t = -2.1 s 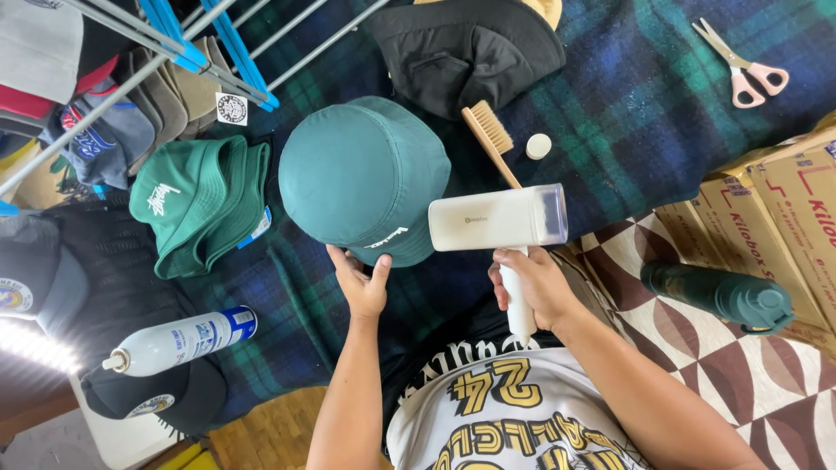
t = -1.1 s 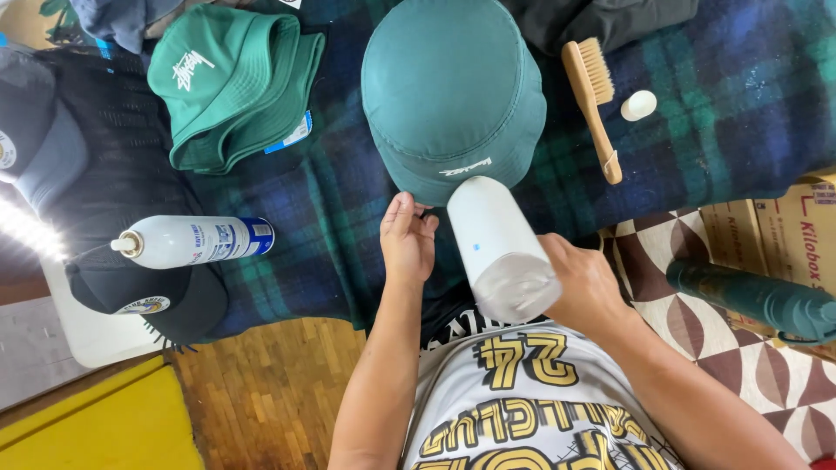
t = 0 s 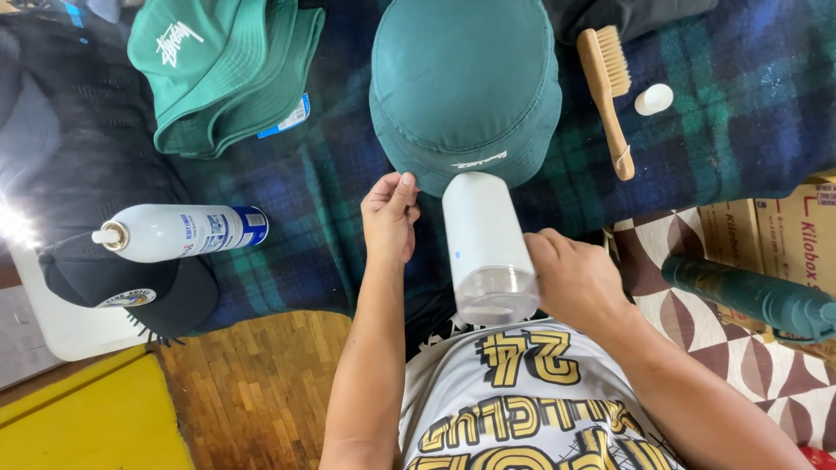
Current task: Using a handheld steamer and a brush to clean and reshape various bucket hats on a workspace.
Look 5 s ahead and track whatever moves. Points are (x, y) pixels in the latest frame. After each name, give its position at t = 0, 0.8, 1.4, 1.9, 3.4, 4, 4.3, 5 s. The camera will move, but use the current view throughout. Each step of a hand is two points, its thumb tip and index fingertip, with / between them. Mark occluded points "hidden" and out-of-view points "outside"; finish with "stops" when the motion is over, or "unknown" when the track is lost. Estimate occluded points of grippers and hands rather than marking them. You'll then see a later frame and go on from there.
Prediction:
white handheld steamer: (490, 248) (449, 248) (418, 238) (442, 242) (633, 148) (655, 96) (664, 46) outside
left hand: (409, 175)/(414, 176) (381, 139)/(382, 126) (381, 139)/(378, 125) (380, 140)/(378, 125) (476, 198)/(472, 192) (403, 200)/(425, 205) (383, 179)/(398, 184) (397, 187)/(400, 210)
right hand: (542, 263)/(531, 252) (494, 279)/(489, 247) (461, 267)/(459, 237) (487, 276)/(486, 250) (612, 185)/(618, 217) (638, 131)/(632, 143) (646, 82)/(636, 101) (637, 5)/(631, 22)

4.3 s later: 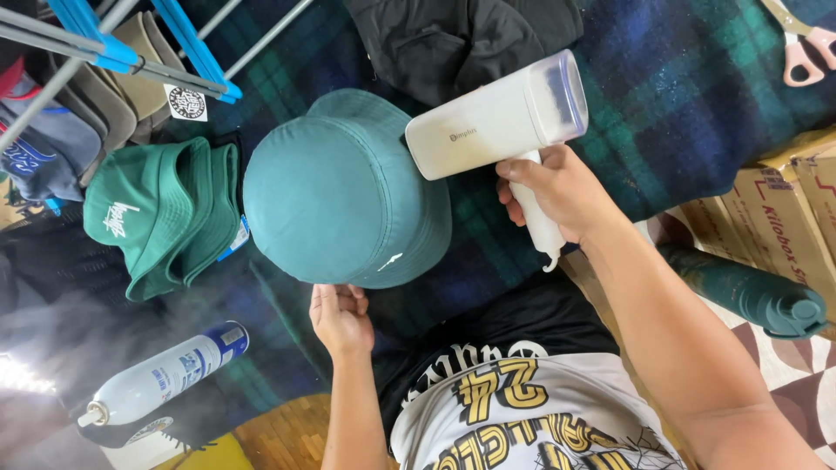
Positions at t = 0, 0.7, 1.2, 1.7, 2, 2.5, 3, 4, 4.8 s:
white handheld steamer: (503, 127) (451, 55) (404, 39) (425, 50) (501, 106) (506, 250) (507, 254) (403, 331) (303, 326)
teal bucket hat: (346, 188) (348, 189) (349, 191) (350, 193) (349, 189) (343, 194) (340, 199) (336, 205) (336, 205)
left hand: (320, 279)/(335, 279) (336, 280)/(343, 301) (336, 282)/(347, 294) (337, 282)/(347, 289) (336, 275)/(347, 283) (334, 278)/(341, 270) (335, 273)/(337, 266) (303, 270)/(303, 256) (235, 304)/(221, 294)
right hand: (496, 165)/(499, 178) (469, 93)/(474, 104) (417, 59)/(435, 69) (444, 72)/(461, 85) (505, 147)/(513, 159) (484, 276)/(485, 301) (494, 290)/(496, 307) (450, 358)/(427, 331) (328, 366)/(337, 330)

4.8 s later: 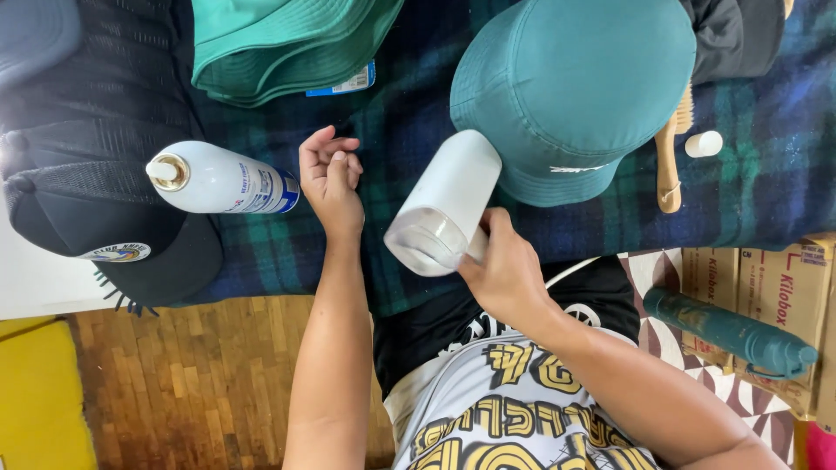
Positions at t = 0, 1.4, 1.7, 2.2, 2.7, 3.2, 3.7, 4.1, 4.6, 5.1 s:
white handheld steamer: (444, 205) (454, 216) (490, 240) (582, 254) (669, 228) (716, 149) (700, 167) (731, 91) (716, 130) (758, 45)
teal bucket hat: (572, 91) (572, 91) (572, 91) (572, 91) (577, 91) (570, 91) (572, 89) (580, 90) (574, 89) (594, 85)
left hand: (340, 152)/(333, 132) (311, 163)/(322, 132) (332, 160)/(342, 133) (457, 184)/(455, 167) (512, 199)/(496, 186) (507, 201)/(491, 186) (500, 197)/(495, 187) (499, 196)/(501, 189) (495, 198)/(495, 192) (506, 197)/(504, 201)
right hand: (463, 256)/(477, 224) (465, 278)/(484, 244) (509, 298)/(524, 259) (588, 292)/(607, 272) (663, 258)/(670, 236) (691, 193)/(684, 183) (686, 213)/(669, 204) (723, 133)/(701, 128) (708, 173)/(691, 169) (757, 90)/(740, 90)

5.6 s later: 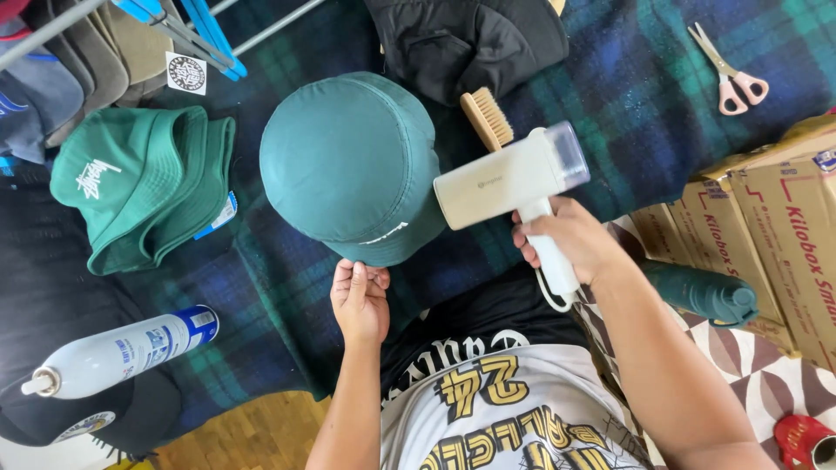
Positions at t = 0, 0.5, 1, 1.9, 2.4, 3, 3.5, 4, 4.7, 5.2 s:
white handheld steamer: (516, 184) (517, 190) (571, 143) (627, 84) stops
wooden brush: (487, 123) (487, 123) (487, 123) (487, 123) (495, 130) (452, 112) (398, 79) (374, 42) (451, 207) (467, 205)
right hand: (521, 227)/(517, 226) (502, 239)/(504, 231) (576, 193)/(557, 189) (632, 139)/(659, 117) (508, 176)/(519, 138) (471, 135)/(467, 113) (440, 89)/(421, 85) (408, 48)/(401, 37) (457, 240)/(455, 239) (476, 240)/(472, 233)

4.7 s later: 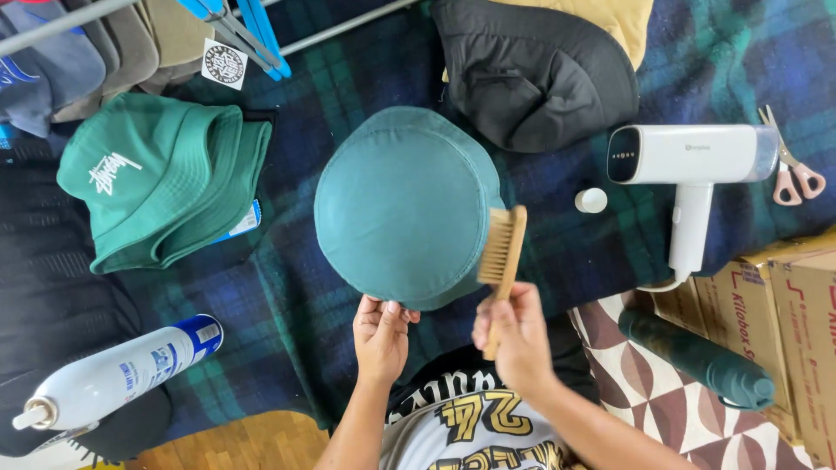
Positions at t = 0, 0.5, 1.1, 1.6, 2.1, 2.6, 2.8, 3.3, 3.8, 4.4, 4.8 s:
wooden brush: (503, 272) (513, 260) (375, 305) (459, 314) (330, 259) (391, 168) (439, 106) (460, 116) (396, 92) (512, 222) (507, 216)
left hand: (393, 302)/(392, 298) (380, 300)/(387, 296) (329, 316)/(381, 283) (381, 297)/(378, 286) (383, 302)/(380, 300) (380, 300)/(383, 299) (380, 300)/(382, 301) (385, 296)/(380, 294) stops
right hand: (499, 300)/(495, 298) (510, 295)/(507, 285) (405, 335)/(411, 312) (486, 339)/(492, 314) (378, 307)/(328, 267) (442, 219)/(421, 171) (479, 139)/(465, 96) (503, 149)/(487, 131) (430, 99)/(412, 79) (519, 258)/(522, 225) (519, 251)/(521, 218)

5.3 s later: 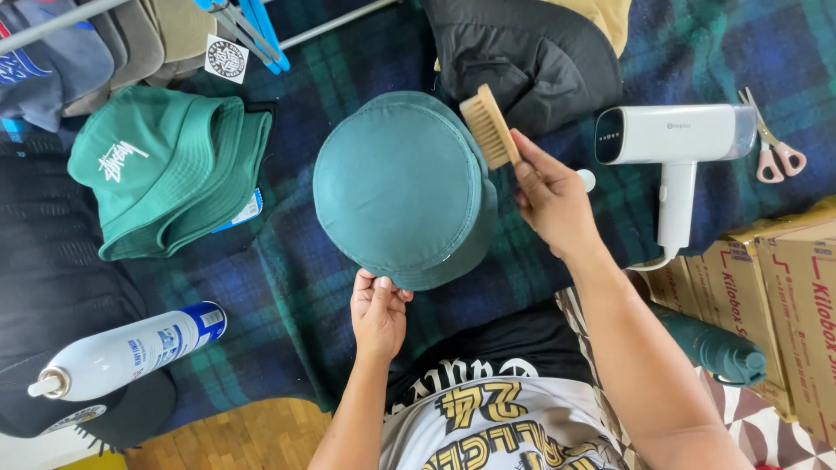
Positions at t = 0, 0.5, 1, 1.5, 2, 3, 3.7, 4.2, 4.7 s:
wooden brush: (495, 132) (446, 107) (398, 84) (519, 140) (503, 216) (367, 288) (556, 225) (563, 231) (563, 231)
left hand: (386, 280)/(380, 277) (386, 278)/(379, 273) (384, 276)/(382, 273) (385, 277)/(379, 274) (385, 277)/(381, 273) (383, 282)/(377, 263) (384, 283)/(377, 277) (357, 261)/(359, 250) (340, 247)/(346, 231)
right hand: (522, 165)/(517, 131) (485, 124)/(466, 103) (443, 77)/(412, 66) (545, 172)/(538, 136) (511, 252)/(516, 216) (421, 305)/(377, 293) (579, 266)/(564, 240) (502, 211)/(509, 190) (503, 185)/(499, 170)

